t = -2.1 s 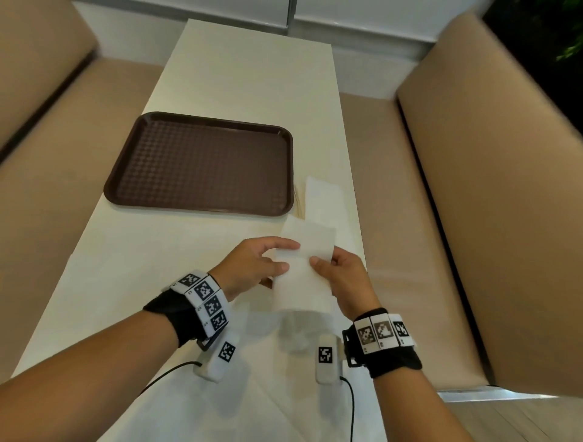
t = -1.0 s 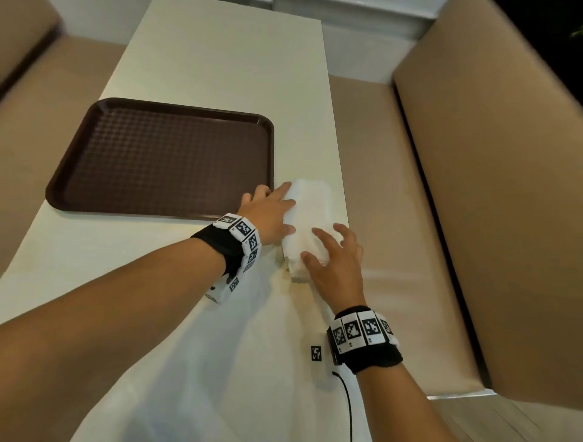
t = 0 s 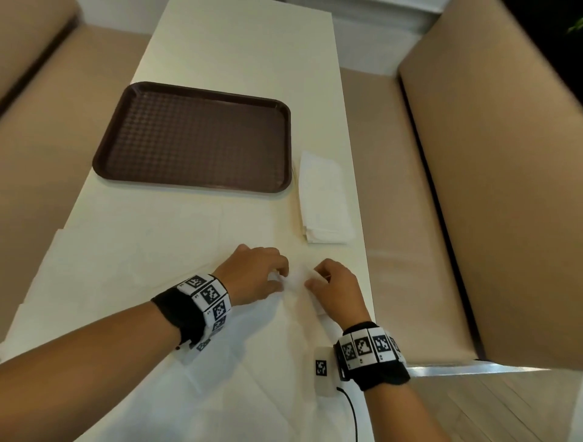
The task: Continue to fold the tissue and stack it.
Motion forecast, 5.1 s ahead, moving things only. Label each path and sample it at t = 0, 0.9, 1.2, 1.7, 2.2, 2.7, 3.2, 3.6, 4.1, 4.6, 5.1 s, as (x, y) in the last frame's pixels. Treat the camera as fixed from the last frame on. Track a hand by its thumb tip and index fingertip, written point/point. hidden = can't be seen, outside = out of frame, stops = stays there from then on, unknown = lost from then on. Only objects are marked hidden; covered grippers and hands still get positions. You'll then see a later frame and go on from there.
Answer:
white paper tissue: (296, 301) (296, 238) (286, 248) (285, 290) (307, 213) (325, 188) (327, 192) (322, 195) stops
white paper tissue: hidden hidden hidden hidden hidden hidden hidden (244, 258) (244, 258) (238, 264) (258, 253)
left hand: (285, 283)/(286, 275) (255, 207)/(261, 203) (279, 252)/(294, 252) (262, 269)/(273, 258) (285, 208)/(293, 181) (304, 185)/(308, 164) (305, 192)/(309, 180) (222, 259)/(230, 220) (216, 301)/(222, 251) (205, 292)/(208, 248) (199, 254)/(213, 187)
right hand: (309, 280)/(313, 277) (316, 242)/(317, 233) (301, 257)/(290, 252) (306, 258)/(284, 262) (322, 243)/(321, 239) (341, 210)/(347, 205) (307, 234)/(314, 213) (285, 260)/(290, 252) (259, 259)/(269, 261) (255, 246)/(265, 249) (287, 244)/(288, 241)

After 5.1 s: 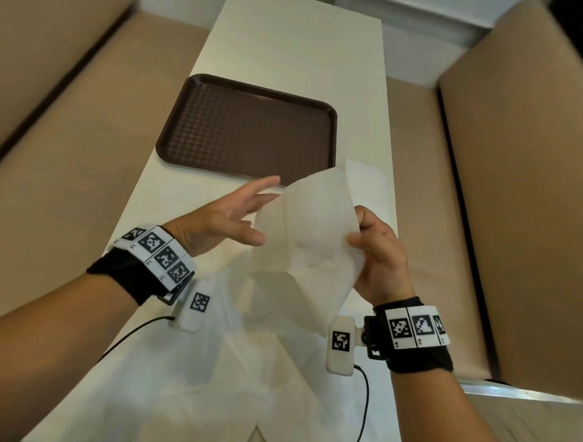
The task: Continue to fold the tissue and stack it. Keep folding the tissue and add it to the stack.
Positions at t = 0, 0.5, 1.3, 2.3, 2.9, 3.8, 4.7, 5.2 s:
white paper tissue: (308, 246) (282, 260) (280, 256) (317, 283) (338, 250) (369, 213) (375, 200) (373, 202)
left hand: (270, 240)/(279, 180) (255, 255)/(259, 244) (253, 247)/(252, 236) (301, 269)/(316, 278) (339, 219)/(347, 208) (348, 177)/(358, 179) (370, 185)/(374, 171) (370, 212)/(374, 182)
right hand: (349, 240)/(352, 238) (326, 241)/(331, 242) (316, 269)/(313, 252) (341, 247)/(331, 235) (351, 245)/(346, 231) (377, 238)/(370, 249) (376, 228)/(369, 240) (378, 232)/(371, 251)

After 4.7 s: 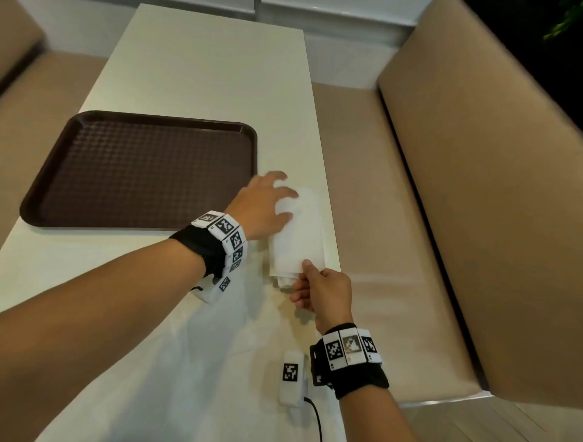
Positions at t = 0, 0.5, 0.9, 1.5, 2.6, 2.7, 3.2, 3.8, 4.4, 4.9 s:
white paper tissue: hidden hidden (252, 380) (240, 385) (204, 383) (194, 389) (149, 378) (155, 416) (197, 356) (273, 255)
left hand: (291, 213)/(296, 195) (295, 247)/(297, 209) (193, 381)/(216, 339) (174, 404)/(201, 365) (154, 423)/(195, 334) (148, 430)/(192, 353) (77, 404)/(118, 348) (73, 386)/(100, 397) (184, 337)/(207, 310) (249, 256)/(270, 222)
right hand: (306, 263)/(301, 279) (307, 269)/(303, 294) (295, 354)/(301, 338) (278, 346)/(288, 352) (247, 326)/(248, 334) (230, 330)/(231, 338) (209, 367)/(228, 359) (238, 376)/(211, 399) (255, 329)/(234, 325) (285, 297)/(284, 295)

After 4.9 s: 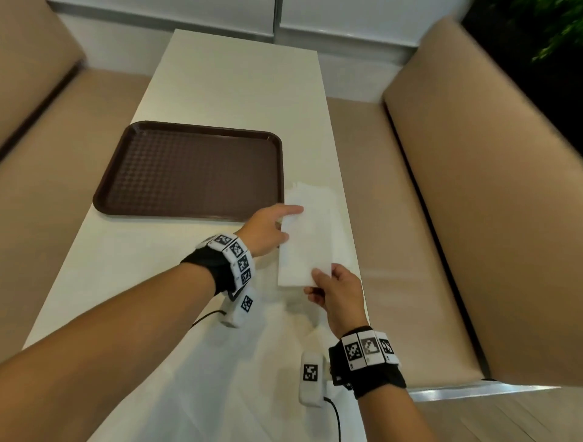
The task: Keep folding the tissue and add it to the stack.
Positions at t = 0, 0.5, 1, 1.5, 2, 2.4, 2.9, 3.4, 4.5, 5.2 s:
white paper tissue: (305, 237) (323, 217) (319, 221) (319, 221) (319, 221) (319, 221) (319, 221) (319, 221) (319, 221) hidden
white paper tissue: hidden hidden hidden (239, 281) (239, 281) (228, 276) (243, 273) (246, 274) (254, 259) (309, 210)
left hand: (286, 238)/(303, 210) (303, 214)/(314, 188) (303, 215)/(301, 189) (208, 346)/(219, 294) (199, 348)/(205, 301) (197, 349)/(201, 301) (202, 304)/(208, 274) (237, 225)/(238, 224) (233, 229)/(240, 228) (295, 217)/(302, 186)
right hand: (315, 271)/(314, 270) (337, 242)/(345, 238) (335, 239)/(347, 238) (268, 262)/(279, 262) (255, 261)/(275, 258) (262, 247)/(267, 252) (274, 266)/(272, 258) (269, 268)/(287, 249) (272, 252)/(270, 256) (314, 248)/(312, 244)

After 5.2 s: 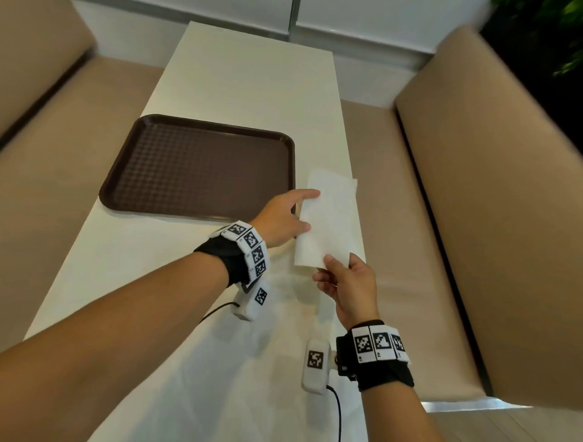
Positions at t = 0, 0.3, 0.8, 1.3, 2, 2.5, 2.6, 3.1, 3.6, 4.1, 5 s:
white paper tissue: (326, 220) (332, 226) (335, 229) stops
white paper tissue: hidden hidden hidden (278, 307) (279, 308) (272, 308) (269, 308) (267, 288) (265, 296) (287, 303) (327, 346)
left hand: (309, 225)/(319, 193) (311, 217)/(318, 197) (319, 230)/(317, 210) (256, 282)/(294, 262) (276, 265)/(277, 266) (262, 255)/(269, 255) (257, 258)/(265, 260) (266, 248)/(276, 231) (256, 273)/(261, 277) (267, 284)/(284, 282) (265, 296)/(299, 263)
right hand: (327, 257)/(326, 254) (338, 258)/(341, 258) (345, 255)/(360, 242) (290, 292)/(303, 287) (307, 288)/(299, 282) (307, 276)/(294, 284) (302, 271)/(291, 281) (295, 278)/(287, 279) (306, 277)/(290, 266) (315, 267)/(314, 259) (332, 343)/(322, 336)

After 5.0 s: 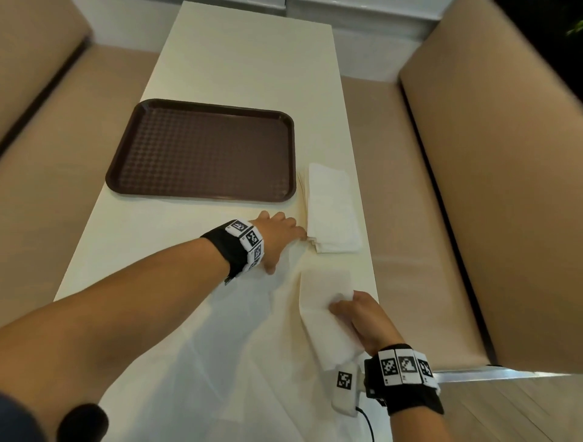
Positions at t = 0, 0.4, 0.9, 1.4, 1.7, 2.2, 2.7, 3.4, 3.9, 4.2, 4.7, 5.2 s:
white paper tissue: (328, 315) (328, 315) (318, 298) (267, 262) (269, 264) (269, 264) (269, 264) (269, 264) (269, 264) (269, 264) (269, 264) hidden
white paper tissue: (269, 273) (271, 268) (218, 198) (172, 250) (181, 266) (193, 262) (193, 262) (193, 262) (189, 258) (188, 254) (263, 243) (272, 258)
left hand: (268, 272)/(300, 240) (276, 240)/(279, 243) (201, 177)/(200, 168) (172, 239)/(156, 243) (190, 264)/(179, 272) (184, 264)/(178, 251) (186, 248)/(182, 238) (184, 272)/(170, 249) (184, 255)/(166, 255) (204, 220)/(200, 219) (255, 243)/(265, 216) (258, 262)/(266, 241)
right hand: (332, 312)/(323, 307) (333, 311)/(323, 306) (329, 290)/(315, 283) (296, 264)/(291, 265) (293, 254)/(293, 256) (287, 266)/(279, 258) (292, 265)/(280, 252) (290, 263)/(277, 251) (291, 264)/(277, 251) (294, 264)/(278, 250) (297, 264)/(282, 250) (291, 247)/(287, 250)

